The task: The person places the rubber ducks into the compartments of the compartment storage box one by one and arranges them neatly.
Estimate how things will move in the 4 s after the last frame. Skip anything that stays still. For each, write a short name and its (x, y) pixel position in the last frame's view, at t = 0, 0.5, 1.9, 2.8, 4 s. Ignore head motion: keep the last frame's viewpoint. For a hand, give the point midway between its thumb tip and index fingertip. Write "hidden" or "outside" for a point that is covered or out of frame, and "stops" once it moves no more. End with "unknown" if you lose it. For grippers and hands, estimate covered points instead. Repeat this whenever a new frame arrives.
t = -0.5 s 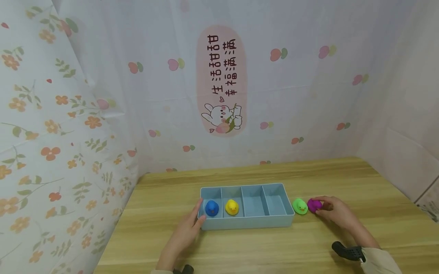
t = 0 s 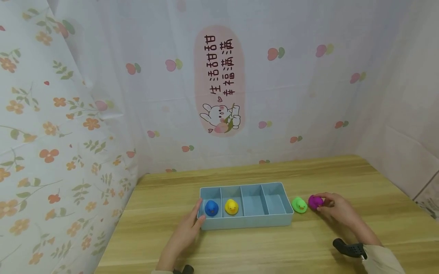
purple rubber duck: (315, 202) (316, 199) (303, 190) (286, 191) (267, 194)
right hand: (318, 204) (319, 200) (305, 193) (288, 193) (270, 195)

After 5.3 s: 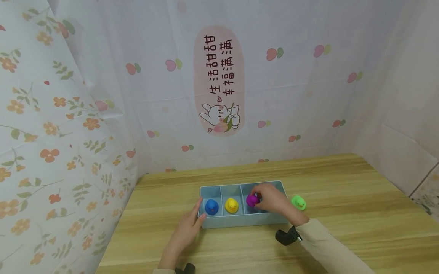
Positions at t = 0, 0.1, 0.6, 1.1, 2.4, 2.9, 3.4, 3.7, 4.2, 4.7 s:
right hand: (256, 203) (256, 204) (256, 206) (255, 206) (257, 198) (261, 196) (272, 195) (279, 194) (291, 194) (300, 199)

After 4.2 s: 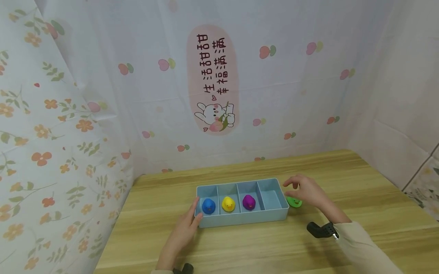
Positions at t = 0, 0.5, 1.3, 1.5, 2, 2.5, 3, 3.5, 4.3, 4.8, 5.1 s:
green rubber duck: (294, 201) (294, 201) (294, 199) (294, 200) (294, 198) (294, 192) (294, 188) (289, 185) (276, 186) (271, 190) (268, 193)
right hand: (287, 192) (295, 196) (296, 200) (296, 202) (296, 200) (297, 195) (297, 190) (292, 187) (279, 188) (274, 193) (272, 196)

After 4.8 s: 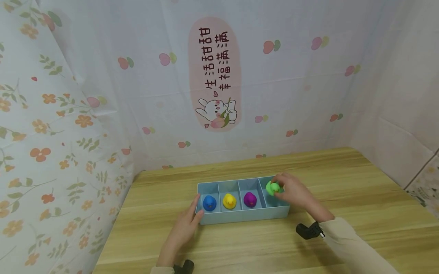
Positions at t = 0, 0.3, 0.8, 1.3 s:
green rubber duck: (273, 188) (271, 191) (271, 196) (271, 197)

